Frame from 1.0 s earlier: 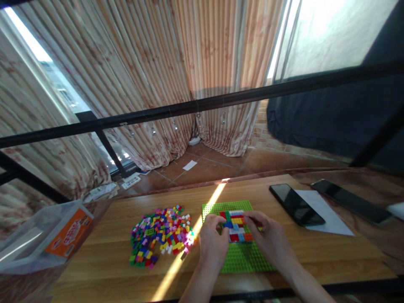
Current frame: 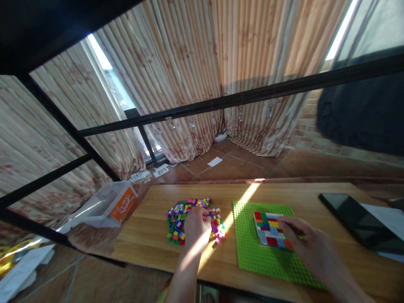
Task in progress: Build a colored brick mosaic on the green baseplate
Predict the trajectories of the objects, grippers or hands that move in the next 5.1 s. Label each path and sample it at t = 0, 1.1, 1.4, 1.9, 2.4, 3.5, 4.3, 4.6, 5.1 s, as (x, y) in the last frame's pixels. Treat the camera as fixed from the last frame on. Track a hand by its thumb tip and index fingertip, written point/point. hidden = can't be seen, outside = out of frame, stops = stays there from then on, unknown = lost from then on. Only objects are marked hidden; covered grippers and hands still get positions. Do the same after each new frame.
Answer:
small white brick: hidden hidden (240, 228) (269, 236) (296, 229) (281, 226) (279, 228) stops
left hand: (207, 218)/(209, 217) (205, 229)/(206, 232) (241, 230)/(241, 234) (270, 238)/(269, 243) (266, 231)/(268, 234) (255, 227)/(257, 228) (256, 228)/(259, 230) stops
right hand: (282, 225)/(277, 223) (273, 224)/(267, 221) (255, 233)/(250, 231) (272, 237)/(274, 247) (296, 232)/(294, 239) (284, 224)/(281, 222) (280, 225)/(281, 220) (279, 224)/(281, 220) (277, 225)/(278, 219)

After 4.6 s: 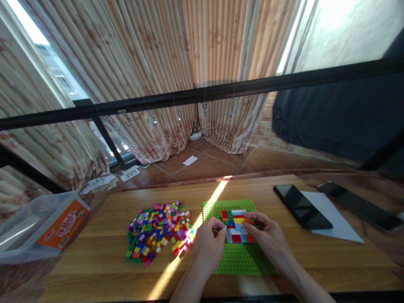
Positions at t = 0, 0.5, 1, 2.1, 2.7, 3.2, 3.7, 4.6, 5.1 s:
small white brick: hidden hidden (234, 228) (243, 226) stops
left hand: (223, 231)/(226, 232) (223, 232)/(226, 233) (233, 231)/(232, 223) (223, 233)/(225, 225) (222, 234)/(226, 228) (224, 234)/(227, 229) (224, 234)/(228, 229) (225, 234)/(228, 229) (185, 217)/(189, 212)
right hand: (243, 222)/(244, 216) (241, 223)/(242, 216) (240, 226)/(237, 226) (245, 225)/(242, 230) (242, 222)/(246, 223) (246, 219)/(247, 221) (245, 222)/(245, 219) (247, 218)/(245, 219) (251, 218)/(247, 220)

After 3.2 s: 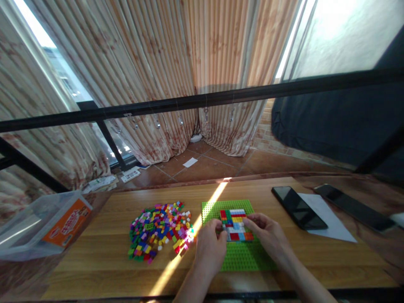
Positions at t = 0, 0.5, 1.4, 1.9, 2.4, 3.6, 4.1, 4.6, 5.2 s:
small white brick: hidden hidden hidden hidden hidden (222, 216) (241, 222) stops
left hand: (224, 233)/(226, 228) (224, 233)/(227, 228) (224, 233)/(227, 228) (186, 216)/(190, 211) (186, 219)/(191, 214) (223, 218)/(221, 210) (242, 221)/(240, 214) (219, 217)/(216, 211) (224, 226)/(224, 218)
right hand: (244, 219)/(246, 221) (243, 222)/(244, 219) (246, 217)/(244, 219) (249, 218)/(246, 220) (248, 218)/(245, 221) (246, 221)/(239, 217) (247, 223)/(241, 220) (246, 224)/(242, 227) (242, 226)/(241, 229)

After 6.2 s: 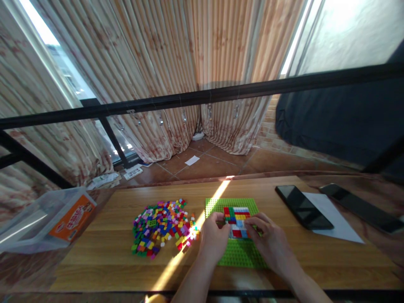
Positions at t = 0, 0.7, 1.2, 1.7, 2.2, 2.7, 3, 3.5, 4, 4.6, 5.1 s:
small white brick: hidden hidden hidden hidden (230, 226) (241, 232) (252, 221) (246, 223) stops
left hand: (228, 227)/(228, 218) (220, 223)/(222, 216) (187, 218)/(189, 219) (192, 219)/(192, 220) (231, 228)/(230, 235) (241, 227)/(241, 236) (226, 215)/(227, 224) (228, 220)/(229, 225) (227, 222)/(229, 227) (227, 222)/(228, 225) (227, 227)/(228, 227)
right hand: (247, 224)/(243, 228) (256, 219)/(251, 219) (254, 220)/(249, 220) (253, 221)/(249, 221) (238, 232)/(233, 231) (242, 234)/(238, 237) (254, 222)/(252, 225) (250, 224)/(246, 226) (251, 224)/(248, 225) (249, 222)/(249, 226) (247, 221)/(249, 225)

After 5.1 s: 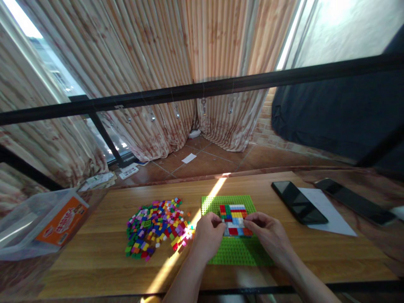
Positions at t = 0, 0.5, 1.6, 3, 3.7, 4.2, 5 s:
small yellow brick: hidden hidden hidden (236, 221) (251, 218) (246, 215) (246, 216)
right hand: (243, 219)/(245, 223) (246, 216)/(246, 223) (245, 213)/(247, 214) (240, 226)/(234, 222) (256, 219)/(252, 222) (249, 218)/(246, 221) (246, 218)/(248, 219)

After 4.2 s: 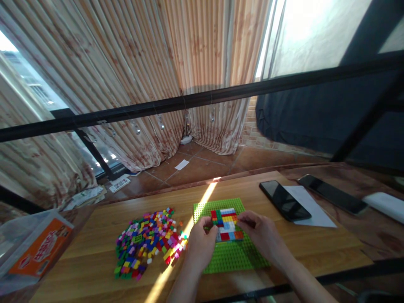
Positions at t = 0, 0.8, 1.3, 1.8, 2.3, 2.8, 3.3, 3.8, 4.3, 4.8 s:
small white brick: hidden hidden hidden hidden (183, 236) (189, 224) (220, 228) (201, 227) hidden hidden
left hand: (216, 227)/(217, 220) (217, 232)/(218, 224) (209, 228)/(211, 222) (170, 237)/(176, 232) (182, 241)/(187, 241) (190, 227)/(195, 228) (219, 231)/(222, 224) (200, 231)/(206, 231) (170, 235)/(176, 232) (166, 247)/(171, 243)
right hand: (239, 222)/(237, 225) (236, 222)/(238, 223) (240, 217)/(242, 220) (238, 218)/(240, 221) (237, 218)/(238, 223) (238, 217)/(239, 220) (233, 226)/(230, 227) (226, 232)/(223, 231) stops

